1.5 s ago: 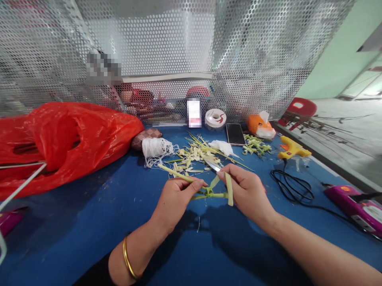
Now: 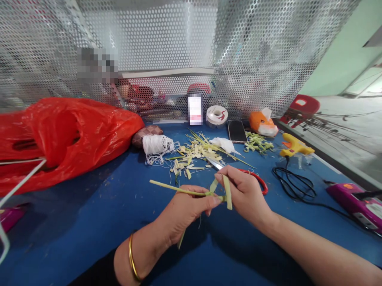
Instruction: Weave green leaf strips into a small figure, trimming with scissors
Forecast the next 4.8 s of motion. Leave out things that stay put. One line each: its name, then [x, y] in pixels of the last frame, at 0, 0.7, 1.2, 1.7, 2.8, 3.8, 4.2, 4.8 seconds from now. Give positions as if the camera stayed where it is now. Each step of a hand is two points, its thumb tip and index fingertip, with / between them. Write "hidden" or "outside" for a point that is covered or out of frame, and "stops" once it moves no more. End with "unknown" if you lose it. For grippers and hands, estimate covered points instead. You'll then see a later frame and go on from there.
woven green leaf strip figure: [210, 194] [212, 201] [204, 185] [203, 183] [219, 222] [205, 193] [207, 195] [203, 178]
left hand: [223, 198]/[213, 209] [217, 193]/[224, 212] [210, 180]/[207, 189] [212, 180]/[207, 188] [232, 223]/[235, 234] [209, 183]/[210, 195] [208, 192]/[213, 200] [210, 184]/[213, 179]
right hand: [217, 176]/[218, 185] [218, 169]/[223, 182] [205, 186]/[211, 196] [208, 191]/[220, 204] [205, 195]/[213, 199] [211, 192]/[219, 203] [214, 180]/[220, 194] [207, 205]/[197, 199]

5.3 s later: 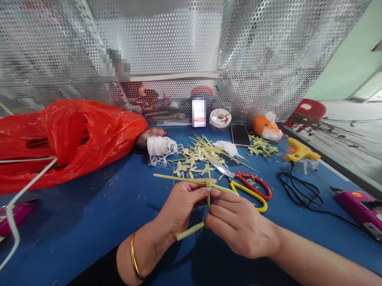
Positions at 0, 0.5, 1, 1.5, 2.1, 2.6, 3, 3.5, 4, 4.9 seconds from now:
woven green leaf strip figure: [209, 184] [210, 186] [210, 187] [205, 181] [208, 187] [222, 216] [226, 226] [230, 238] [229, 223] [209, 185]
left hand: [218, 190]/[217, 183] [217, 190]/[216, 182] [216, 190]/[217, 184] [212, 186]/[211, 180] [212, 186]/[212, 183] [229, 205]/[234, 218] [236, 224]/[234, 234] [238, 238]/[245, 246] [235, 217]/[239, 232] [212, 185]/[211, 182]
right hand: [212, 223]/[210, 228] [210, 232]/[212, 237] [208, 233]/[208, 239] [212, 192]/[216, 202] [214, 205]/[221, 221] [217, 193]/[213, 191] [215, 192]/[222, 197] [212, 195]/[220, 199] [215, 184]/[217, 186] [214, 201]/[222, 217]

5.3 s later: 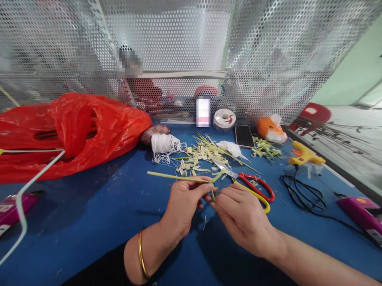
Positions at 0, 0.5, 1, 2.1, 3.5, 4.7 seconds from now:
woven green leaf strip figure: [212, 184] [212, 178] [214, 182] [223, 196] [211, 186] [227, 211]
left hand: [215, 184]/[213, 181] [215, 180]/[213, 173] [218, 185]/[214, 178] [224, 194]/[223, 194] [214, 185]/[212, 184] [229, 203]/[231, 217]
right hand: [218, 203]/[222, 218] [219, 206]/[214, 207] [203, 201]/[207, 216] [224, 177]/[219, 186] [217, 198]/[225, 214] [231, 174]/[235, 186]

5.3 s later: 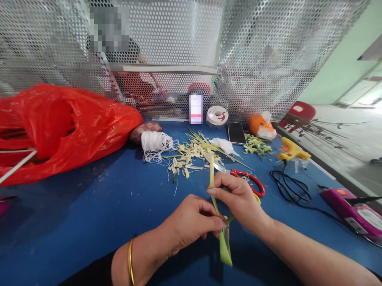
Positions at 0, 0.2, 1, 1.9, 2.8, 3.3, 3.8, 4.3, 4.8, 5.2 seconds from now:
woven green leaf strip figure: [222, 222] [222, 218] [200, 181] [208, 191] [193, 163] [189, 166] [189, 169] [199, 179] [198, 174] [193, 169]
left hand: [229, 224]/[226, 231] [230, 216]/[226, 226] [203, 178]/[202, 178] [215, 189]/[214, 193] [194, 158]/[197, 158] [191, 162]/[193, 164] [192, 163]/[191, 165] [203, 173]/[203, 178] [203, 175]/[201, 172] [197, 169]/[195, 167]
right hand: [208, 189]/[217, 196] [212, 184]/[213, 190] [208, 190]/[214, 206] [211, 186]/[212, 197] [197, 166]/[205, 179] [199, 173]/[203, 180] [196, 176]/[206, 190] [202, 160]/[206, 169] [204, 154]/[206, 169] [198, 173]/[208, 185]

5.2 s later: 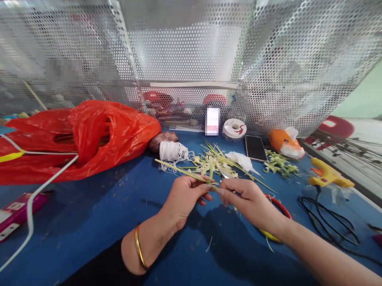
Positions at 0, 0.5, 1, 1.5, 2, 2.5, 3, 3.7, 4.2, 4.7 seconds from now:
woven green leaf strip figure: [211, 184] [205, 178] [212, 184] [219, 198] [213, 188] [207, 187] [227, 229] [200, 189] [205, 193] [210, 191]
left hand: [215, 186]/[213, 183] [207, 174]/[207, 174] [215, 183]/[215, 182] [223, 195]/[222, 197] [213, 185]/[218, 191] [209, 185]/[208, 183] [238, 228]/[235, 239] [203, 178]/[208, 182] [211, 182]/[212, 188] [214, 179]/[216, 187]
right hand: [217, 190]/[227, 204] [217, 202]/[228, 214] [228, 174]/[225, 184] [239, 160]/[242, 168] [225, 174]/[224, 181] [222, 200]/[229, 211] [214, 198]/[216, 201] [211, 217]/[208, 218] [201, 226]/[197, 223] [221, 178]/[224, 185]

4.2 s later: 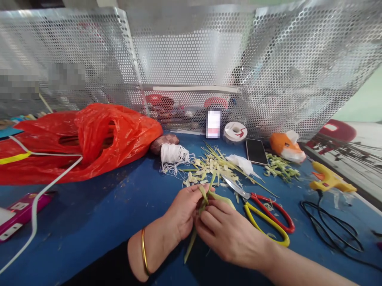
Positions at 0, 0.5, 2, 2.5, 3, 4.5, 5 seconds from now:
woven green leaf strip figure: [205, 196] [211, 194] [217, 200] [217, 197] [212, 193] [216, 198] [218, 199]
left hand: [211, 185]/[213, 191] [215, 182]/[216, 190] [223, 194]/[220, 204] [226, 196]/[229, 203] [216, 190]/[221, 198] [219, 198]/[226, 202] [218, 199]/[227, 203]
right hand: [201, 229]/[197, 226] [221, 181]/[224, 188] [221, 192]/[218, 197] [219, 187]/[225, 197] [232, 183]/[220, 184] [232, 194]/[235, 201] [233, 195]/[234, 201]

